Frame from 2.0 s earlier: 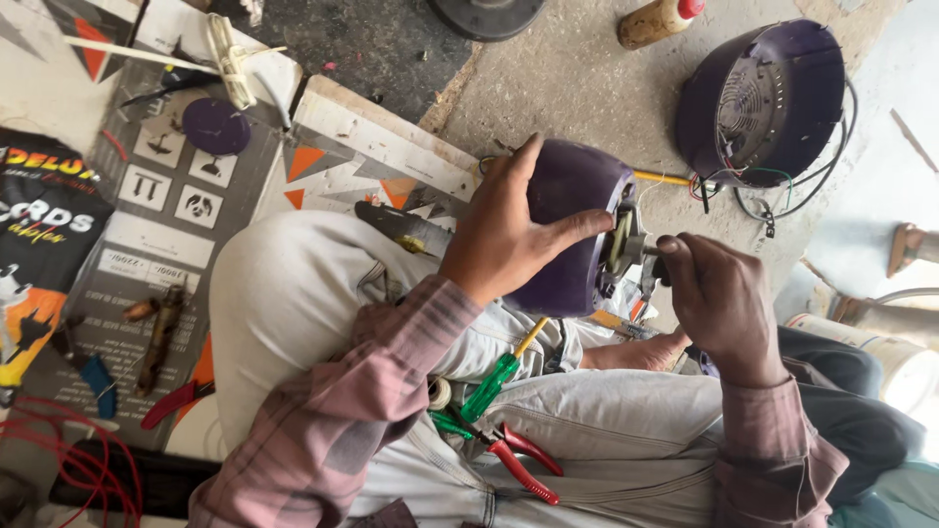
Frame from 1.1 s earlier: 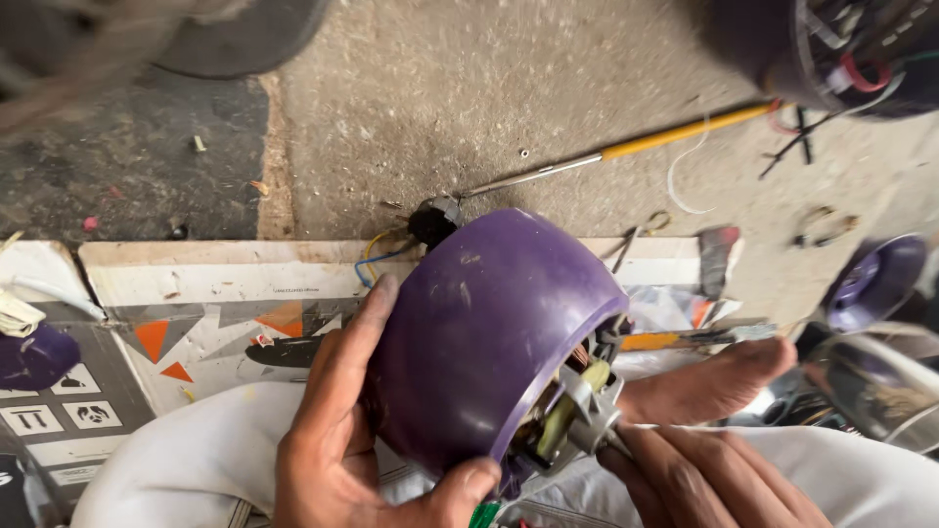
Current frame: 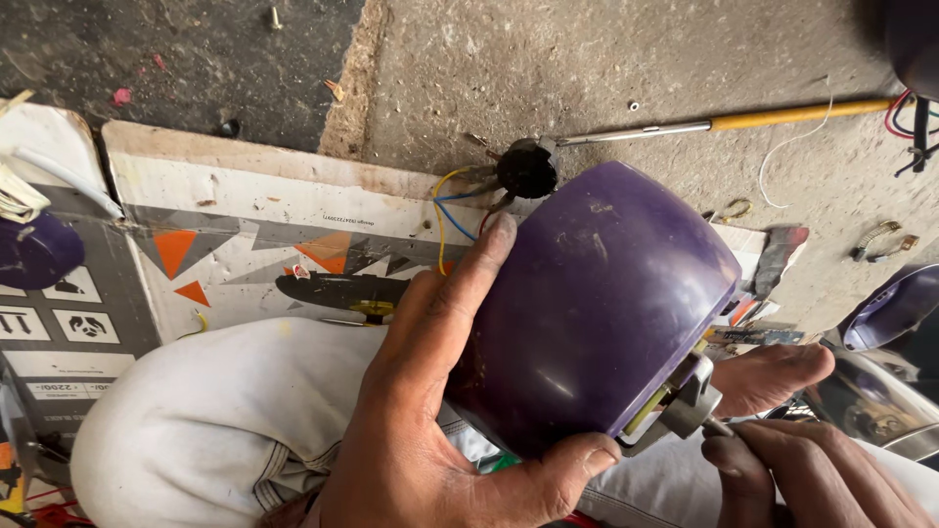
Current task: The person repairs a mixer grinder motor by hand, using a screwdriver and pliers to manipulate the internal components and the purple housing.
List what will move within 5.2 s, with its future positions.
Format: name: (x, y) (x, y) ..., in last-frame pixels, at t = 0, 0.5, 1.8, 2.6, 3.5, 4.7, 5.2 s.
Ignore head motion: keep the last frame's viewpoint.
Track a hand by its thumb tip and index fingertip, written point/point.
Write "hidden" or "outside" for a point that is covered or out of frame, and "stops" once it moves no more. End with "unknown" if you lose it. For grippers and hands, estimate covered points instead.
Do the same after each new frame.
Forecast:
purple mixer grinder housing with motor: (594, 311) (588, 309) (812, 274) (758, 311) (687, 342) (620, 361) (633, 373)
left hand: (593, 456)/(505, 214) (661, 431)/(493, 175) (893, 137)/(724, 69) (765, 273)/(609, 127) (679, 323)/(584, 178) (603, 315)/(580, 242) (628, 331)/(587, 240)
right hand: (726, 429)/(743, 419) (748, 423)/(737, 375) (830, 393)/(858, 325) (804, 390)/(807, 320) (786, 436)/(838, 379) outside outside

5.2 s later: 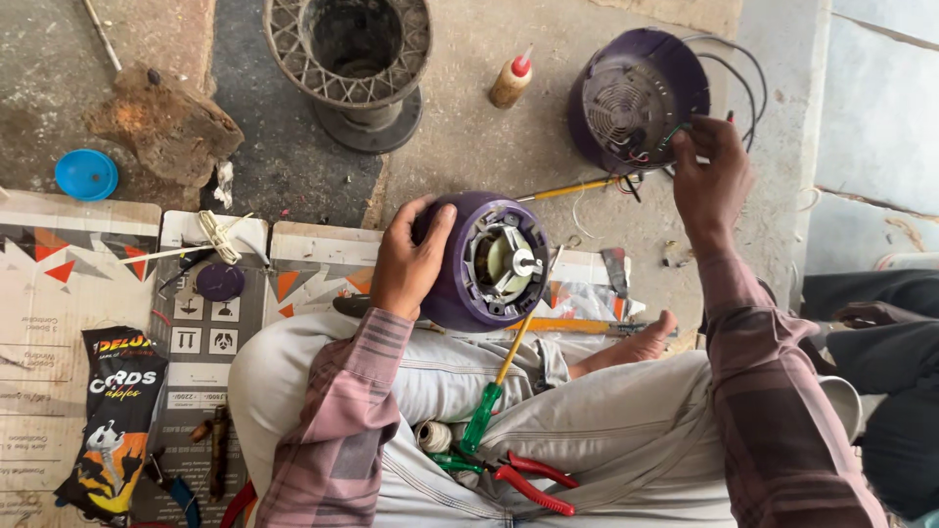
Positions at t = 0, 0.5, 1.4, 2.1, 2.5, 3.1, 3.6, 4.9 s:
purple mixer grinder housing with motor: (481, 261) (482, 262) (482, 259) (492, 258) (517, 244) (534, 251) (421, 257) hidden
left hand: (448, 210)/(436, 199) (450, 209)/(435, 200) (448, 202)/(438, 197) (456, 236)/(439, 193) (467, 233)/(452, 184) (548, 321)/(471, 196) (344, 281)/(357, 235) unknown
right hand: (679, 139)/(694, 126) (608, 178)/(633, 124) (595, 233)/(571, 244) (580, 256)/(549, 258) (612, 250)/(555, 239) (629, 226)/(572, 219) (488, 210)/(451, 248) (461, 257)/(463, 187)

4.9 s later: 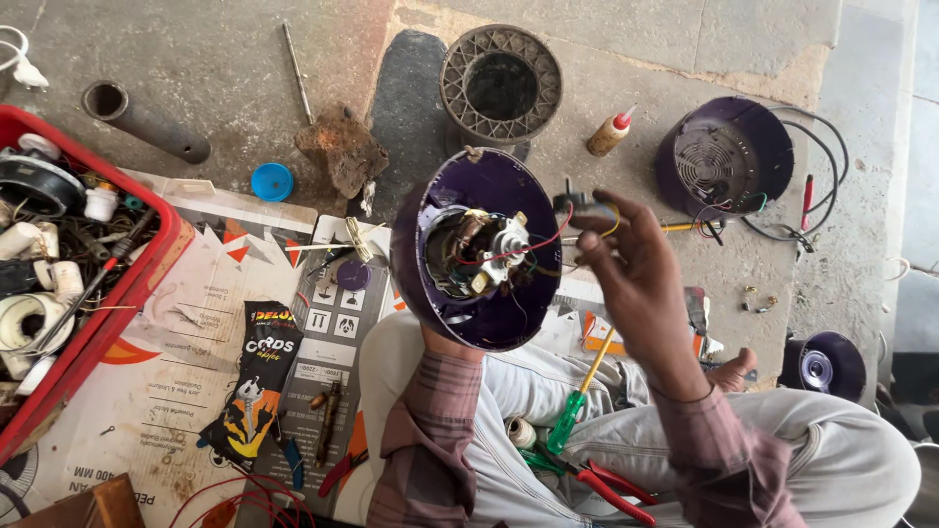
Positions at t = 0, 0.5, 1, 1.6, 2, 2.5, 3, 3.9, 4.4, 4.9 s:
right hand: (584, 237)/(589, 189) (513, 182)/(519, 156) (585, 237)/(584, 203) (638, 283)/(634, 268) (634, 285)/(632, 270) (629, 288)/(626, 272) (622, 295)/(618, 280) (623, 297)/(619, 280) (626, 316)/(620, 287) (592, 284)/(576, 277)

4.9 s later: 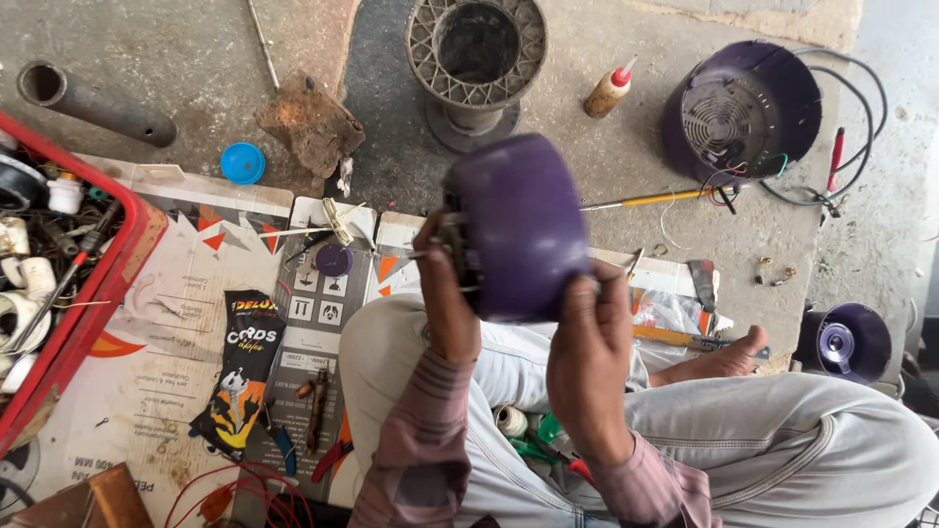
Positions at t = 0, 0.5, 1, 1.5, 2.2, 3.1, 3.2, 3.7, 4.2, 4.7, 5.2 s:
purple mixer grinder housing with motor: (516, 230) (558, 247) (552, 242) (549, 234) (554, 225) (547, 216) (550, 211) (541, 220) stops
left hand: (427, 249)/(446, 204) (483, 217)/(464, 198) (548, 230)/(499, 190) (545, 222)/(491, 186) (530, 205)/(496, 182) (527, 193)/(505, 176) (527, 196)/(499, 178) (515, 189)/(495, 178) (511, 186)/(489, 174) stops
right hand: (584, 273)/(568, 264) (627, 278)/(606, 257) (610, 257)/(586, 248) (587, 276)/(604, 235) (565, 274)/(552, 256) (552, 258)/(545, 252) (553, 254)/(541, 247) (609, 245)/(632, 184) (629, 270)/(637, 232) (600, 246)/(622, 202) (586, 250)/(589, 230)

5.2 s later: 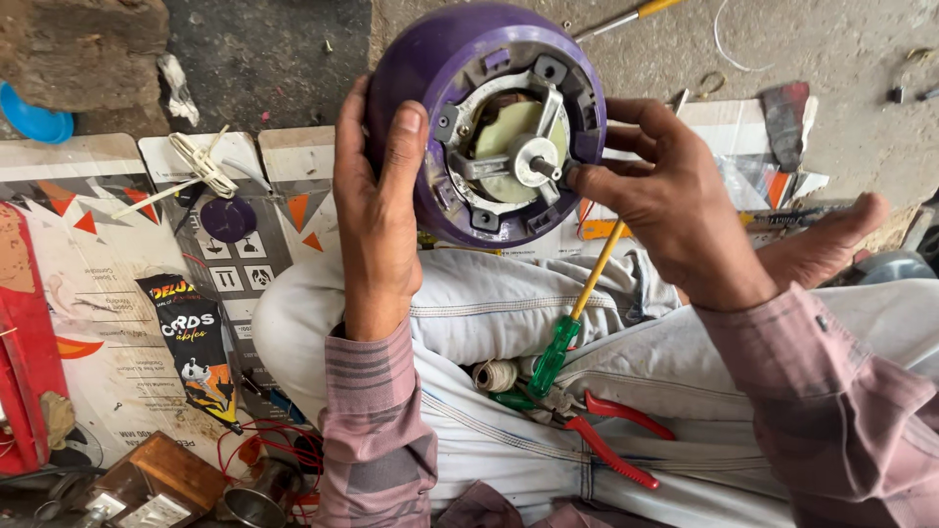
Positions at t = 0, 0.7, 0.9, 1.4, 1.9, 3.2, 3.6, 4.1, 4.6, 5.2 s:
purple mixer grinder housing with motor: (486, 129) (486, 133) (485, 134) (493, 134) (496, 128) (471, 142) (453, 160) (460, 146) (461, 136) (459, 146)
left hand: (403, 119)/(379, 75) (416, 135)/(375, 83) (420, 140)/(376, 90) (435, 147)/(383, 92) (432, 145)/(380, 91) (425, 164)/(393, 100) (395, 150)/(382, 91) (398, 147)/(372, 90) (426, 204)/(362, 98) (479, 227)/(382, 118)
right hand: (571, 177)/(587, 113) (503, 242)/(565, 155) (504, 239)/(567, 155) (502, 240)/(565, 151) (511, 246)/(566, 147) (509, 238)/(511, 121) (481, 215)/(497, 109) (488, 194)/(509, 100) (534, 151)/(564, 63) (531, 139)/(567, 76)

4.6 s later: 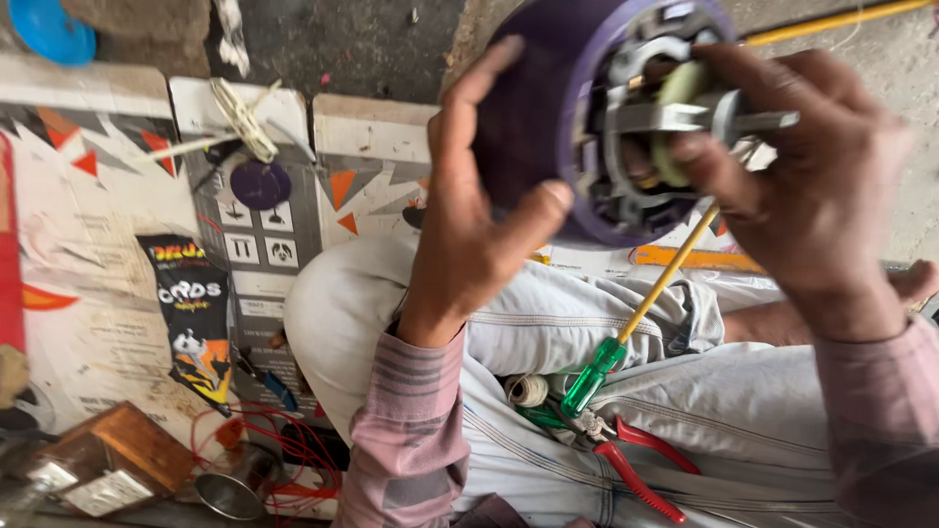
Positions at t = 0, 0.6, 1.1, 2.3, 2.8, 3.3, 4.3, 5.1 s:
purple mixer grinder housing with motor: (602, 117) (584, 128) (580, 124) (578, 103) (600, 76) (621, 61) (604, 72) (603, 69)
left hand: (562, 190)/(504, 56) (599, 222)/(524, 84) (599, 243)/(526, 87) (617, 227)/(521, 56) (590, 203)/(514, 49) (594, 192)/(492, 53) (577, 190)/(487, 48) (579, 170)/(493, 24)
right hand: (675, 146)/(719, 53) (688, 133)/(718, 69) (688, 143)/(732, 77) (658, 143)/(722, 56) (648, 131)/(712, 35) (648, 143)/(717, 9) (613, 143)/(671, 22) (650, 165)/outside

